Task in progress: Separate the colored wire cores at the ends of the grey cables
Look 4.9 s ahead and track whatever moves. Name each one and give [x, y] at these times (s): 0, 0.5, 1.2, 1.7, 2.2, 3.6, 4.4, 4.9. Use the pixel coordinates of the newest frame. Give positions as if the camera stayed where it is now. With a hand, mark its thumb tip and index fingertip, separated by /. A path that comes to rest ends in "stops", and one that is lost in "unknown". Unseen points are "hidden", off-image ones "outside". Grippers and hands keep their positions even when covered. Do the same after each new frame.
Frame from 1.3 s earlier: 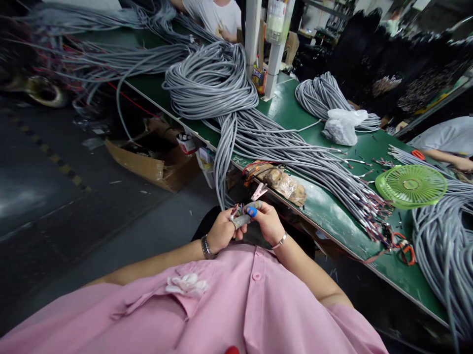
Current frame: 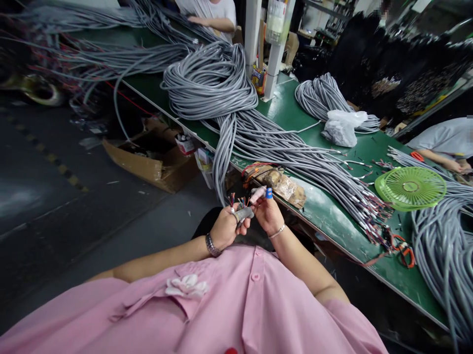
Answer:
left hand: [250, 209]/[248, 215] [251, 213]/[257, 213] [254, 226]/[253, 223] [253, 229]/[251, 235] [248, 215]/[249, 220] [243, 210]/[244, 214] stops
right hand: [269, 189]/[258, 193] [268, 203]/[263, 203] [257, 219]/[258, 218] [253, 219]/[253, 218] [254, 215]/[254, 215] [270, 191]/[255, 198] [268, 188]/[255, 193] [264, 192]/[257, 195]

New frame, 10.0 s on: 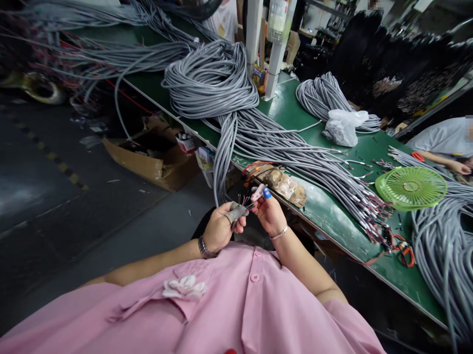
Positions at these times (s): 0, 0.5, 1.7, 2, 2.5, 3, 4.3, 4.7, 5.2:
grey cable bunch with colored wire cores: [219, 177] [218, 176] [219, 176] [219, 176] [218, 176] [206, 187] [213, 177] [211, 176] [216, 175]
left hand: [243, 209]/[242, 213] [246, 208]/[246, 212] [247, 209]/[247, 214] [249, 209]/[248, 215] [246, 214]/[245, 221] [253, 228]/[252, 229] [257, 216]/[257, 225] [255, 223]/[253, 231] [243, 214]/[247, 223]
right hand: [266, 189]/[257, 194] [268, 190]/[260, 197] [267, 188]/[256, 193] [266, 187]/[257, 193] [265, 197]/[252, 206] [250, 219]/[250, 222] [260, 217]/[258, 217] [255, 214]/[256, 218] [255, 212]/[251, 210]

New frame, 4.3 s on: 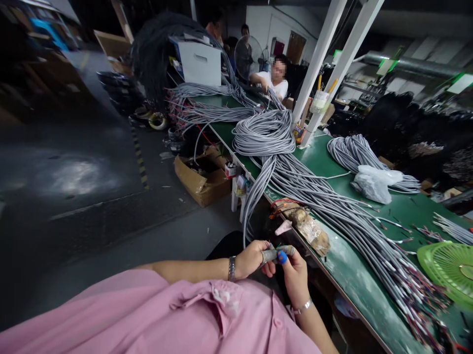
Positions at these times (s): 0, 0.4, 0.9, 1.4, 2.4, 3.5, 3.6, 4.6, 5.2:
left hand: [280, 251]/[277, 262] [277, 258]/[272, 266] [268, 245]/[268, 255] [268, 249]/[268, 261] [271, 245]/[269, 257] [265, 244]/[265, 251] [266, 244]/[266, 252] [276, 243]/[274, 251] [275, 243]/[274, 251]
right hand: [281, 254]/[279, 253] [277, 249]/[277, 253] [279, 246]/[275, 243] [272, 246]/[272, 245] [275, 242]/[274, 247] [281, 250]/[280, 251] [288, 245]/[284, 247] [292, 224]/[283, 228] [292, 227]/[281, 229]

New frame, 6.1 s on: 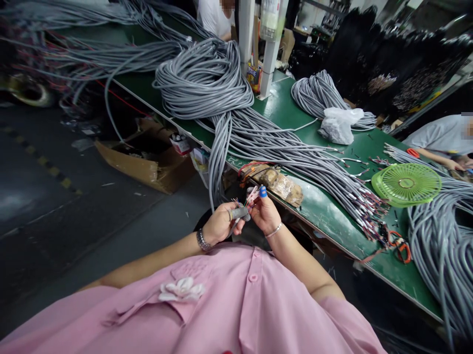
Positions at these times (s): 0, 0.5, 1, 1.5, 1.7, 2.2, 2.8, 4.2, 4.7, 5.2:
left hand: [247, 211]/[247, 216] [245, 211]/[246, 218] [247, 209]/[247, 215] [244, 212]/[246, 219] [244, 211]/[246, 218] [245, 209]/[247, 214] [242, 211]/[245, 217] [242, 218]/[242, 225] stops
right hand: [262, 187]/[252, 193] [261, 190]/[252, 192] [261, 188]/[255, 194] [263, 189]/[252, 193] [261, 191]/[252, 195] [261, 188]/[250, 191] [269, 186]/[251, 191] [247, 214]/[248, 212] stops

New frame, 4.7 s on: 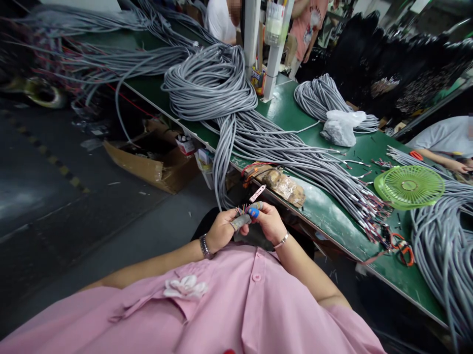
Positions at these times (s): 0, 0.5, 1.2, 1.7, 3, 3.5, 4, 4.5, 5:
left hand: [249, 217]/[249, 227] [248, 215]/[249, 224] [247, 214]/[248, 222] [246, 214]/[248, 218] [249, 208]/[251, 212] [247, 210]/[248, 215] [249, 207]/[250, 212] [246, 210]/[247, 214] [255, 224]/[256, 218]
right hand: [250, 212]/[250, 211] [252, 210]/[253, 210] [254, 208]/[253, 209] [251, 208]/[249, 208] [264, 189]/[257, 190] [266, 189]/[256, 193] [266, 185]/[255, 191] [273, 187]/[256, 193] [275, 205]/[265, 207]

